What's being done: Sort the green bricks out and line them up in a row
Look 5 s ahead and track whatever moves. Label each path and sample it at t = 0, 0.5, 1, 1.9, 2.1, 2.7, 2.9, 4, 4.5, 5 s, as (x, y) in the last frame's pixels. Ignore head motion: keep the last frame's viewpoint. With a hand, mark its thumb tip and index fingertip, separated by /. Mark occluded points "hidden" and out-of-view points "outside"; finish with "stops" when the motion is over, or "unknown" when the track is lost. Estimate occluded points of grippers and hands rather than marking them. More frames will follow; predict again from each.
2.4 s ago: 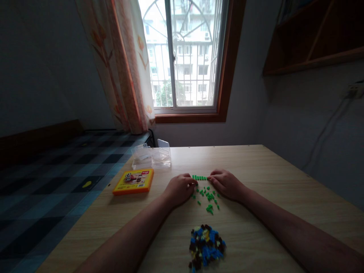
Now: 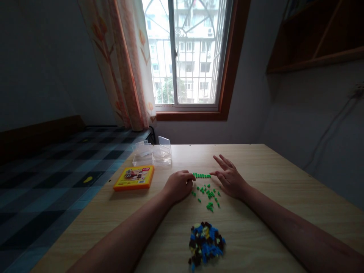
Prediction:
right hand: (217, 173)/(210, 173) (216, 174)/(210, 176) (216, 175)/(210, 177) (218, 178)/(221, 190) (218, 176)/(224, 190) (219, 175)/(225, 189) (219, 175)/(215, 186) (215, 175)/(209, 182) (217, 174)/(214, 184) (218, 174)/(213, 183)

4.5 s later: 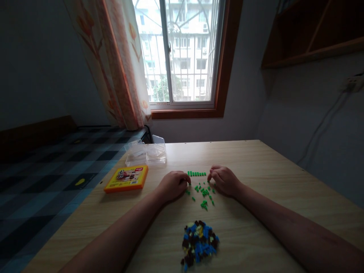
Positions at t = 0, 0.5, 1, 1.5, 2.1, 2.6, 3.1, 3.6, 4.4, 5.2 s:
left hand: (184, 183)/(191, 185) (184, 185)/(193, 188) (188, 188)/(197, 187) (188, 184)/(194, 185) (188, 184)/(195, 185) (190, 188)/(197, 187) (192, 182)/(194, 186) (190, 178)/(192, 183) stops
right hand: (211, 172)/(209, 182) (212, 172)/(207, 182) (212, 174)/(209, 186) (208, 181)/(204, 191) (207, 181)/(200, 187) (206, 179)/(202, 186) (205, 183)/(199, 190) (205, 180)/(197, 184) (211, 190)/(207, 194) (221, 176)/(213, 180)

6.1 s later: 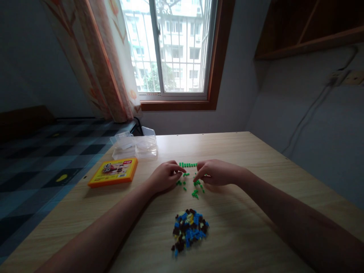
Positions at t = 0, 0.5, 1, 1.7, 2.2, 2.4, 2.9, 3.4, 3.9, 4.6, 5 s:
small green brick: hidden hidden hidden (189, 175) (195, 170) (203, 167) (204, 165) (202, 166) (202, 165) (200, 165) (198, 165)
right hand: (203, 179)/(193, 183) (202, 177)/(191, 181) (203, 179)/(191, 185) (199, 174)/(188, 174) (202, 169)/(196, 171) (206, 163)/(204, 168) (205, 164)/(205, 165) (206, 163)/(206, 165) (204, 163)/(202, 164) (201, 165)/(201, 167) (200, 164)/(199, 166)

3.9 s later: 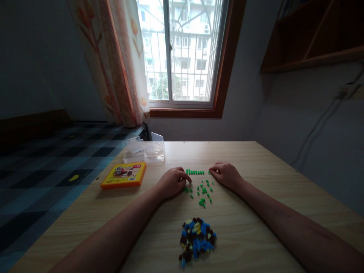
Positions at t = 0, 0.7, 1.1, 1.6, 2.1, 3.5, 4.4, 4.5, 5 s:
small green brick: hidden hidden hidden hidden hidden (196, 180) (212, 175) (211, 175) (210, 173)
right hand: (211, 171)/(209, 172) (208, 173)/(208, 174) (207, 172)/(206, 173) (207, 172)/(206, 173) (207, 173)/(206, 174) (202, 177)/(196, 180) (213, 174)/(212, 176) (213, 173)/(212, 176) (212, 171)/(209, 172)

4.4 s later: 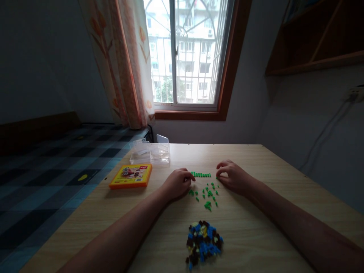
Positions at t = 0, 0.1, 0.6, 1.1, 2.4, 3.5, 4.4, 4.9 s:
left hand: (188, 181)/(195, 182) (188, 181)/(195, 182) (188, 181)/(195, 183) (188, 181)/(195, 182) (188, 181)/(195, 183) (188, 182)/(195, 182) (188, 189)/(187, 186) (188, 188)/(187, 185)

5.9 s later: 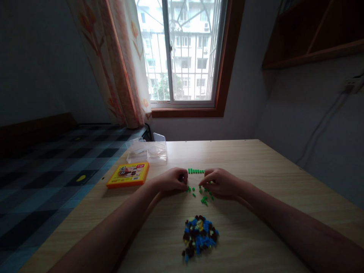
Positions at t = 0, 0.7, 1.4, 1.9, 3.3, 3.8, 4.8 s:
small green brick: (200, 187) (205, 180) (205, 180) (205, 180) (207, 180) (204, 177) (204, 177)
left hand: (187, 190)/(185, 184) (187, 188)/(184, 184) (189, 187)/(184, 183) (190, 185)/(184, 182) (189, 179)/(186, 178) (187, 184)/(194, 187) (191, 188)/(194, 188)
right hand: (205, 186)/(199, 188) (213, 176)/(206, 180) (219, 166)/(213, 169) (215, 177)/(205, 180) (216, 177)/(207, 181) (215, 175)/(205, 178) (215, 174)/(207, 178)

